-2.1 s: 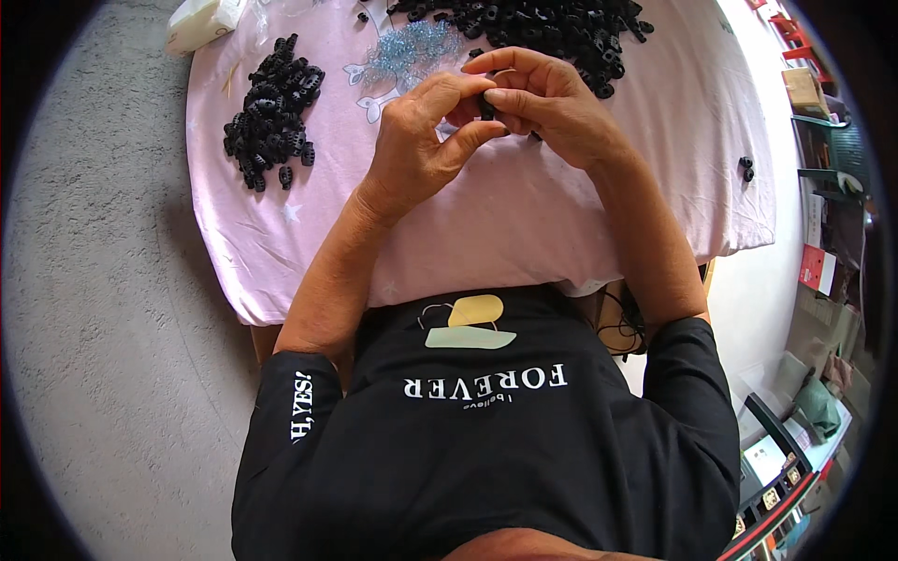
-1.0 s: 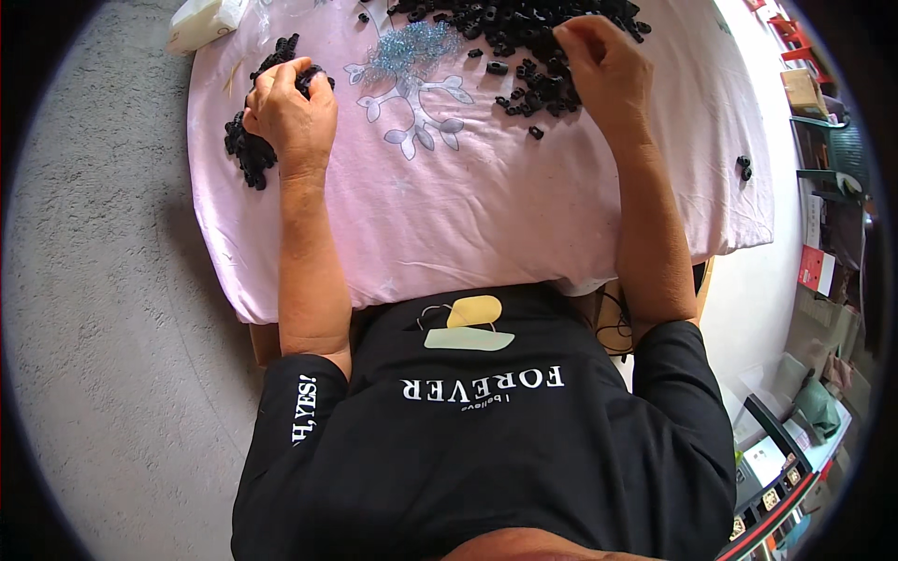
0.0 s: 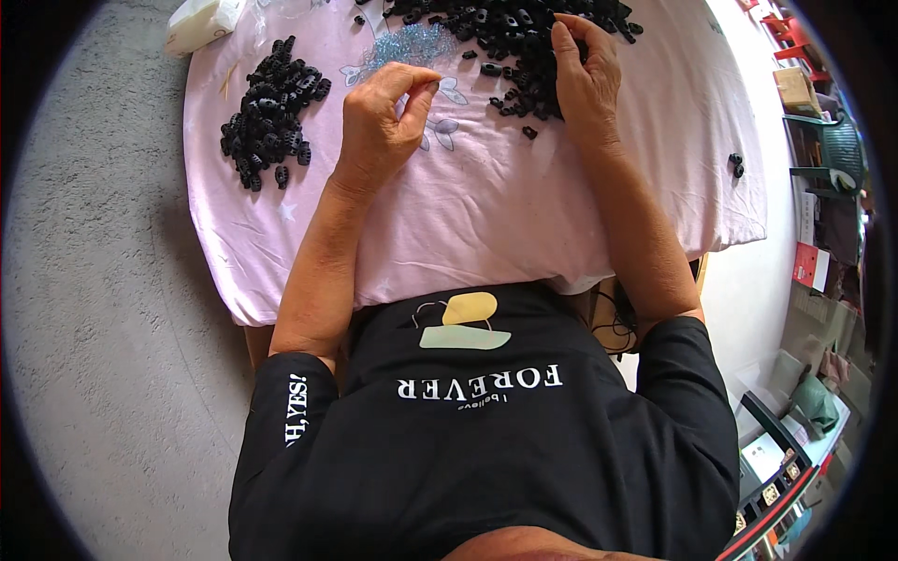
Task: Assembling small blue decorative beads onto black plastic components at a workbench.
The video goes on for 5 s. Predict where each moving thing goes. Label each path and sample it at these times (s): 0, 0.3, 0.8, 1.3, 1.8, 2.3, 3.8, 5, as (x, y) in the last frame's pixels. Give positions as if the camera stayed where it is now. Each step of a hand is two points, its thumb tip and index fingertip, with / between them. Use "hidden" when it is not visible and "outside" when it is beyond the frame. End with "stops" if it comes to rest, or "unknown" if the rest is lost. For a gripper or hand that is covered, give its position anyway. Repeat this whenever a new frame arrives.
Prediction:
large heap of black plastic parts: (522, 34) (518, 33) (516, 24) (509, 34) (519, 24) (505, 21) (498, 19) (501, 9)
left hand: (429, 86)/(433, 78) (437, 91)/(441, 85) (438, 94)/(444, 81) (462, 110)/(485, 72) (470, 106)/(492, 69) (471, 101)/(490, 68) (451, 97)/(460, 75) (440, 88)/(448, 69)
right hand: (558, 27)/(559, 18) (551, 28)/(548, 18) (535, 36)/(526, 18) (585, 50)/(539, 3) (648, 46)/(603, 20) (594, 52)/(579, 30) (604, 27)/(574, 7) (525, 29)/(509, 30)

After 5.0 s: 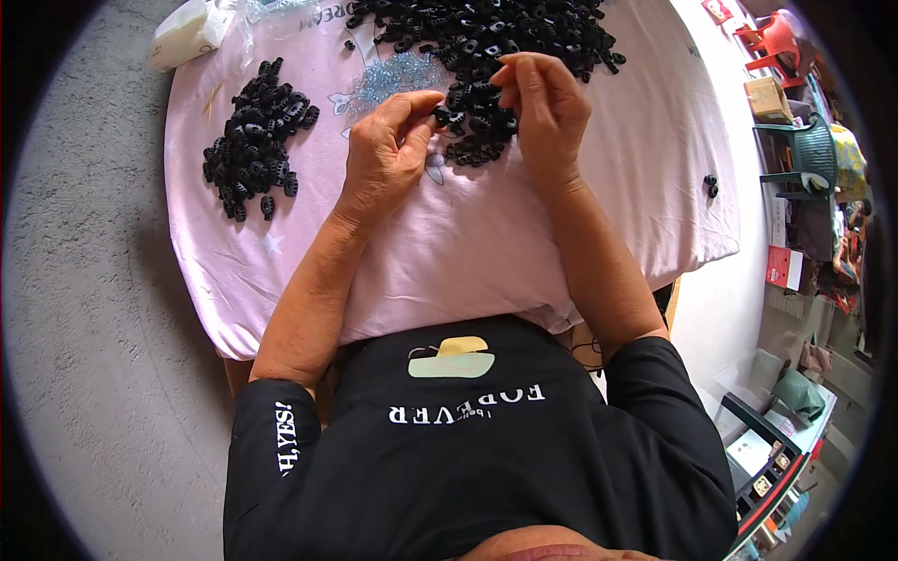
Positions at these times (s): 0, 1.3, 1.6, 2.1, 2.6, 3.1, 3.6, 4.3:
black oval plastic cord lock: hidden (497, 73) (487, 75) (481, 76) (460, 85) (448, 98) (440, 108) hidden
left hand: (431, 119)/(440, 100) (396, 118)/(405, 106) (397, 120)/(399, 113) (395, 104)/(397, 99) (418, 109)/(418, 98) (422, 108)/(423, 99) stops
right hand: (519, 62)/(504, 62) (497, 70)/(494, 61) (490, 74)/(487, 65) (484, 76)/(481, 67) (468, 86)/(458, 75) (459, 96)/(447, 88) (451, 106)/(438, 100) unknown

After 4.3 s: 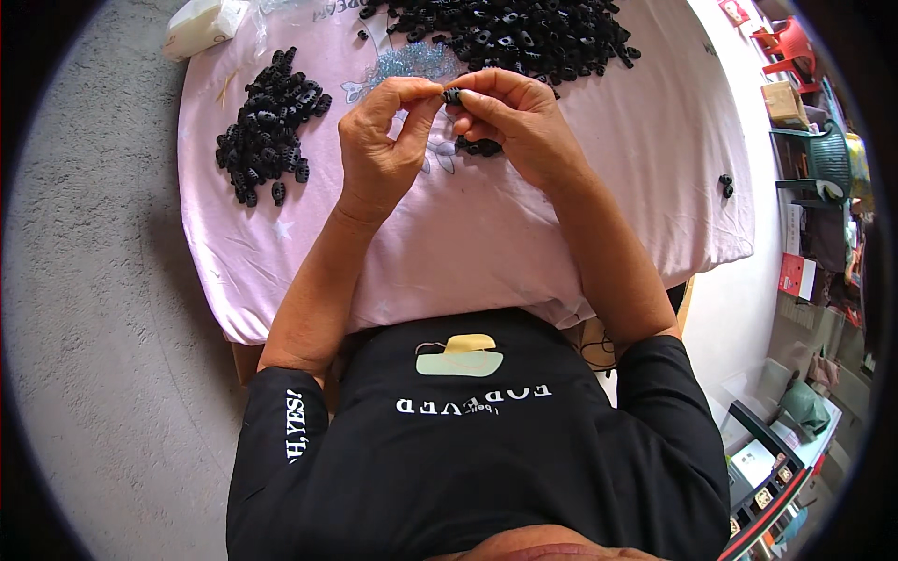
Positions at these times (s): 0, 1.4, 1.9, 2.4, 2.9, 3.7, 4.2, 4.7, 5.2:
black oval plastic cord lock: hidden (486, 65) (478, 72) (466, 83) (454, 95) (453, 98) (451, 104) (449, 107) (450, 98)
small black plastic insert: hidden hidden (465, 136) (447, 99) (443, 98) (443, 99) (443, 103) hidden hidden
left hand: (436, 99)/(434, 92) (456, 146)/(460, 129) (455, 146)/(461, 133) (435, 98)/(446, 95) (433, 98)/(441, 92) (437, 99)/(443, 94) (435, 103)/(440, 102) (435, 106)/(437, 105) (432, 98)/(432, 96)

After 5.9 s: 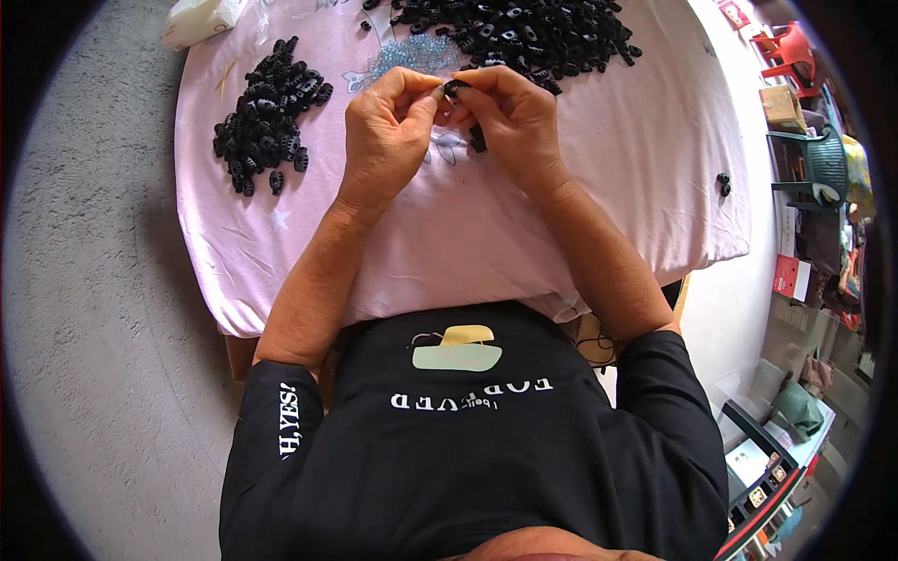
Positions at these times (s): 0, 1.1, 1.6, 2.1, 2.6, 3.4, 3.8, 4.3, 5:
right hand: (462, 90)/(453, 82) (475, 78)/(460, 70) (478, 75)/(464, 68) (477, 75)/(464, 68) (477, 75)/(464, 67) (473, 80)/(460, 72) stops

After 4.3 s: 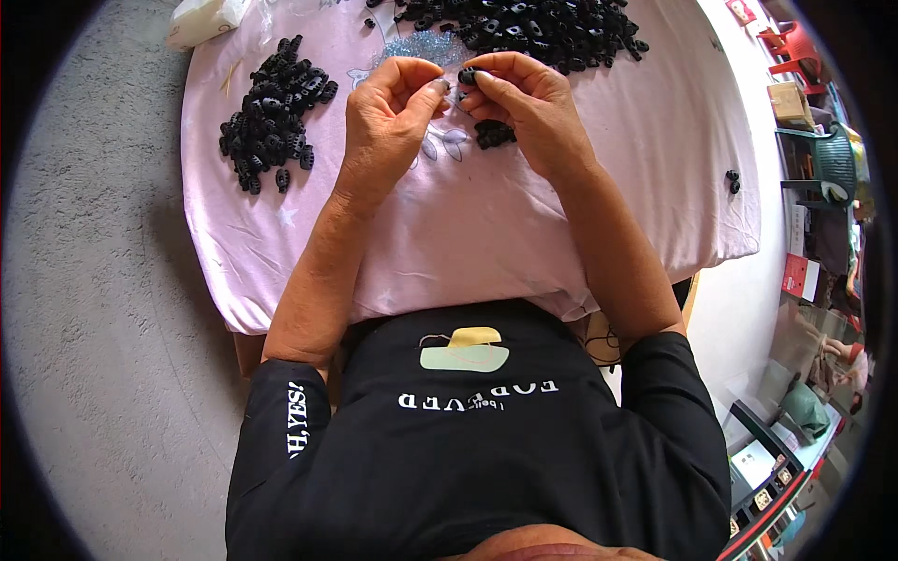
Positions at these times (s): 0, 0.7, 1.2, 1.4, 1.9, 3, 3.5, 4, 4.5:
right hand: (480, 74)/(467, 66) (477, 77)/(464, 71) (477, 76)/(464, 70) (475, 77)/(462, 72) (473, 79)/(462, 73) (472, 85)/(463, 75) (469, 82)/(458, 74) (467, 93)/(462, 80) (469, 83)/(460, 72)

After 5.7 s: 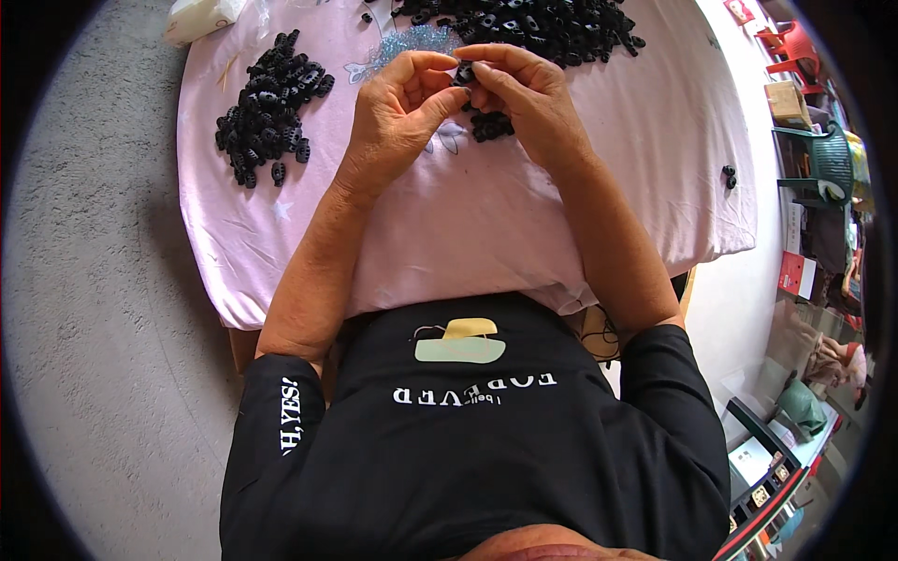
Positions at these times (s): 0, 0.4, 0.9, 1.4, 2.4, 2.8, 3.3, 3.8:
black oval plastic cord lock: (464, 73) (463, 85) (462, 96) (460, 100) (419, 79) (315, 64) hidden hidden
left hand: (461, 93)/(455, 65) (472, 109)/(472, 70) (477, 119)/(473, 80) (470, 118)/(468, 88) (442, 80)/(441, 65) (325, 52)/(331, 41) (407, 67)/(414, 58) (415, 86)/(420, 81)
right hand: (478, 65)/(461, 55) (474, 72)/(454, 58) (468, 84)/(451, 71) (464, 92)/(447, 79) (497, 68)/(489, 56) (484, 75)/(459, 62) (481, 81)/(480, 64) (494, 59)/(508, 44)

